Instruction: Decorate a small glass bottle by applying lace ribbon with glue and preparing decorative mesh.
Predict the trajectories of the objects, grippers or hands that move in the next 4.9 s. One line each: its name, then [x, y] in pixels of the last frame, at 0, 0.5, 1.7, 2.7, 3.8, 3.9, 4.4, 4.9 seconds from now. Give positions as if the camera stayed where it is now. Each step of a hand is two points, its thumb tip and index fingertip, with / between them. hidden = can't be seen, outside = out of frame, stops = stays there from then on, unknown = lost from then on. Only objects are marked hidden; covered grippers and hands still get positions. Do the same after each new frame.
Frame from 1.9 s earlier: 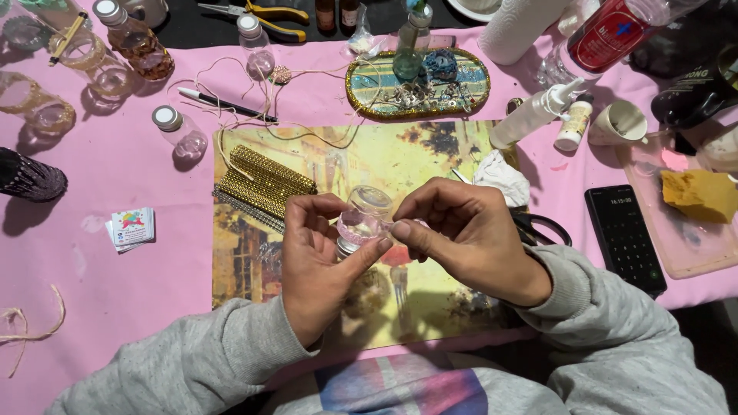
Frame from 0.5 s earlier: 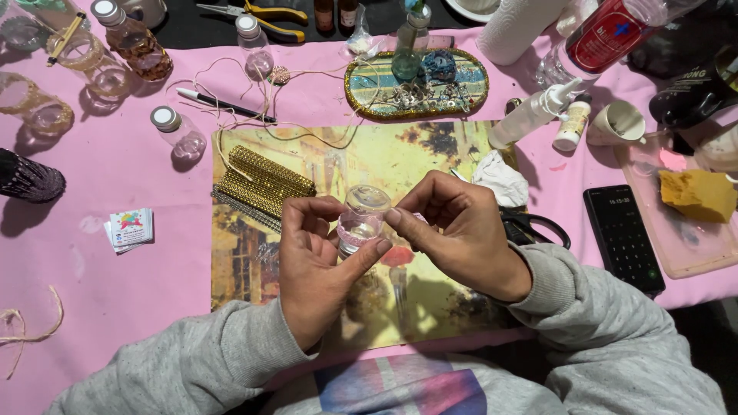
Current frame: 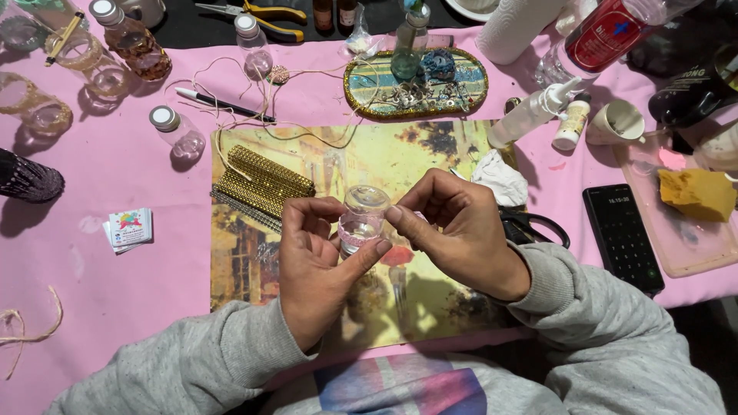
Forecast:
small clear glass bottle with silver cap and pink lace trim: [362, 219] [363, 221] [373, 224] [376, 228] [383, 232] stops
left hand: [381, 248]/[335, 207] [380, 247]/[336, 207] [382, 254]/[353, 212] [386, 256]/[356, 214] [372, 251]/[366, 201] [366, 247]/[366, 198] [361, 240]/[371, 198] [358, 235]/[386, 209]
right hand: [395, 215]/[401, 214] [394, 217]/[402, 214] [399, 225]/[414, 213] [395, 225]/[412, 211] [417, 223]/[422, 207] [426, 220]/[429, 209] [416, 221]/[423, 201] [414, 220]/[419, 202]

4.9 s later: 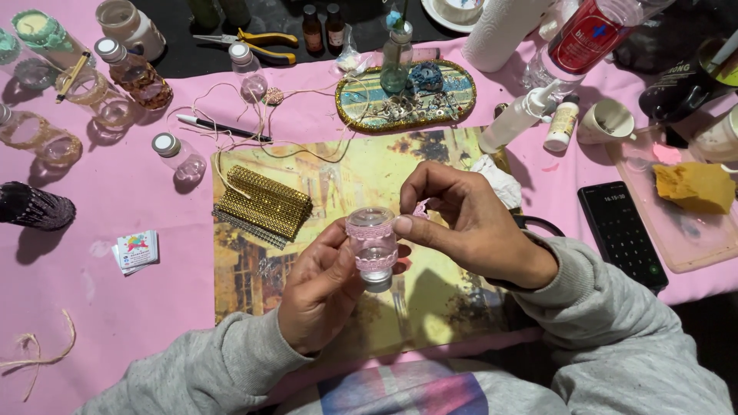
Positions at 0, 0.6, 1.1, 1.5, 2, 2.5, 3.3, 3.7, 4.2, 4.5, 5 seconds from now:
small clear glass bottle with silver cap and pink lace trim: [374, 246] [374, 249] [368, 246] [364, 247] [359, 243] [360, 244] [363, 245] [365, 248] [367, 249] [366, 254] [354, 246]
left hand: [347, 247]/[375, 220] [364, 254]/[387, 234] [369, 259]/[374, 223] [364, 262]/[371, 225] [359, 261]/[366, 222] [358, 261]/[367, 222] [348, 262]/[373, 219] [348, 267]/[375, 224] [346, 260]/[382, 234] [336, 253]/[382, 231] [360, 263]/[367, 225]
right hand: [399, 229]/[405, 212] [390, 234]/[399, 218] [402, 232]/[406, 214] [405, 240]/[413, 219] [415, 245]/[425, 217] [410, 238]/[421, 217] [418, 249]/[418, 229] [409, 246]/[412, 227] [401, 243]/[409, 224] [394, 246]/[404, 229] [403, 233]/[408, 215]

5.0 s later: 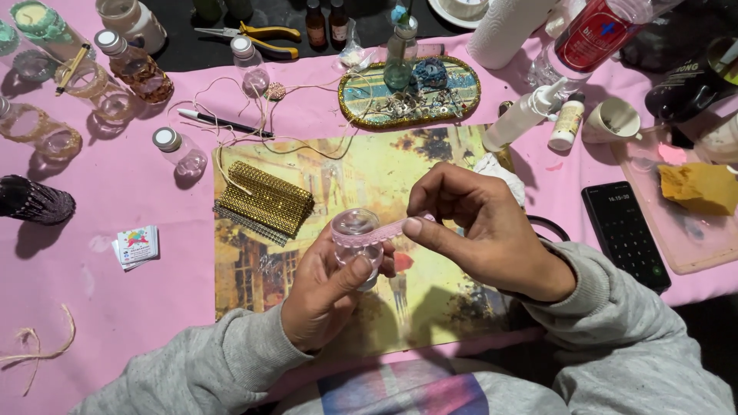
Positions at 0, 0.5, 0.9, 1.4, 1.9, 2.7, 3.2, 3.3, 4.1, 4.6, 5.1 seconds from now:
small clear glass bottle with silver cap and pink lace trim: [359, 244] [366, 250] [375, 252] [365, 249] [378, 247] [380, 246] [382, 246] [382, 245] [366, 243] [361, 242] [371, 250]
pink lace ribbon strip: [383, 233] [377, 242] [378, 243] [376, 243] [384, 249] [383, 247] [380, 239] [379, 237] [364, 237] [360, 233] [371, 241]
left hand: [364, 261]/[371, 223] [356, 264]/[388, 237] [360, 260]/[393, 240] [378, 273]/[386, 236] [385, 280]/[386, 223] [382, 274]/[386, 224] [375, 267]/[397, 230] [371, 263]/[399, 227] [389, 273]/[390, 228] [398, 274]/[387, 227] [400, 277]/[384, 233]
right hand: [408, 232]/[413, 214] [400, 231]/[407, 218] [398, 236]/[405, 220] [403, 236]/[408, 220] [406, 249]/[418, 232] [401, 248]/[412, 231] [406, 238]/[414, 218] [429, 216]/[429, 204] [718, 199]/[702, 201] [725, 241]/[704, 254] [573, 229]/[560, 252]

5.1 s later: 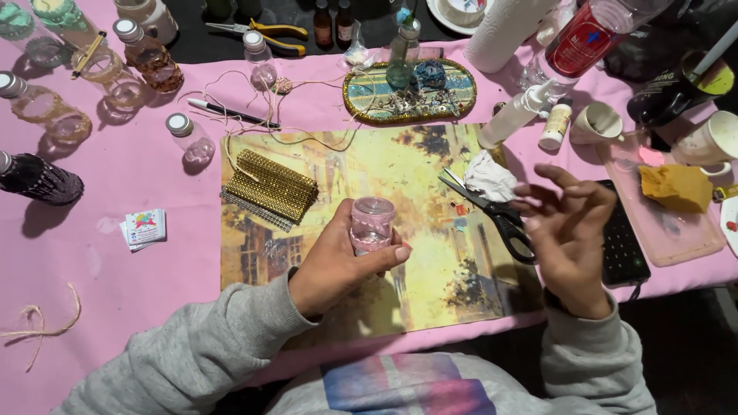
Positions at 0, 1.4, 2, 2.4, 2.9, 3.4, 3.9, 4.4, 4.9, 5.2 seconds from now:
small clear glass bottle with silver cap and pink lace trim: [372, 228] [384, 228] [385, 230] [386, 228] [385, 220] [385, 228] [380, 230] [385, 243] [378, 247] [381, 251]
pink lace ribbon strip: [372, 219] [389, 218] [390, 220] [391, 218] [404, 209] [406, 220] [404, 226] [409, 239] [403, 242] [405, 245]
translucent glue squeeze bottle with white nozzle: [513, 115] [513, 115] [513, 115] [513, 115] [513, 115] [513, 111] [549, 104] [594, 107] [504, 144] [488, 144]
left hand: [400, 252]/[385, 214] [402, 250]/[382, 220] [402, 254]/[384, 222] [402, 252]/[382, 222] [395, 244]/[378, 191] [391, 253]/[382, 196] [391, 251]/[390, 208] [401, 276]/[400, 212] [402, 272]/[400, 222] [404, 275]/[399, 219]
right hand: [564, 210]/[551, 232] [431, 307]/[445, 219] [419, 313]/[425, 231] [431, 318]/[436, 232] [521, 140]/[585, 111] [486, 131]/[504, 107] [584, 124]/[559, 112] [639, 123]/[583, 79] [536, 181]/[477, 119] [509, 184]/[458, 137]

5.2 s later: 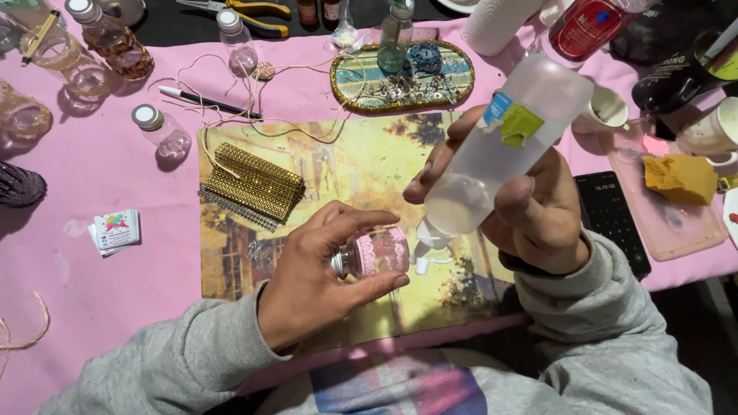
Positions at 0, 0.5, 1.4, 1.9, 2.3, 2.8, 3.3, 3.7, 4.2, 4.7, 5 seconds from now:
translucent glue squeeze bottle with white nozzle: [505, 148] [499, 133] [517, 169] [545, 171] [521, 180] [521, 185] [514, 202] [509, 205] [515, 196] [522, 192] [515, 197]
left hand: [398, 281]/[393, 220] [398, 286]/[394, 228] [399, 288]/[395, 231] [400, 289]/[396, 234] stops
right hand: [522, 190]/[462, 132] [500, 179]/[457, 121] [487, 230]/[474, 151] [523, 231]/[511, 153] [485, 225]/[487, 160] [485, 233]/[490, 162] [478, 245]/[482, 174] [473, 248]/[480, 177] [476, 235]/[485, 165] [495, 251]/[478, 159] [482, 246]/[475, 175]

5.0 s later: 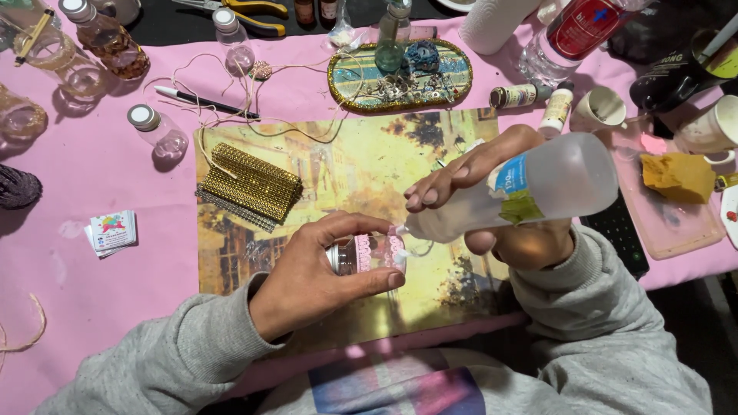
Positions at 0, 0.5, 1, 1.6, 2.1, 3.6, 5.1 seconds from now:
small clear glass bottle with silver cap and pink lace trim: [369, 254] [370, 257] [369, 256] [369, 256] [370, 256] [367, 238] [374, 245]
pink lace ribbon strip: [395, 250] [396, 254] [395, 254] [395, 254] [395, 253] [391, 232] [400, 240]
translucent glue squeeze bottle with white nozzle: [515, 189] [505, 192] [505, 186] [512, 189] [501, 194] [533, 104] [514, 97]
left hand: [396, 284]/[392, 237] [396, 287]/[391, 239] [396, 285]/[391, 238] [395, 285]/[391, 240] [395, 285]/[390, 239] [394, 261]/[383, 210] [399, 268]/[364, 192]
right hand: [482, 242]/[475, 172] [467, 238]/[464, 178] [462, 227]/[465, 169] [472, 236]/[472, 175] [459, 234]/[465, 173] [518, 115]/[522, 114] [445, 265]/[390, 213]

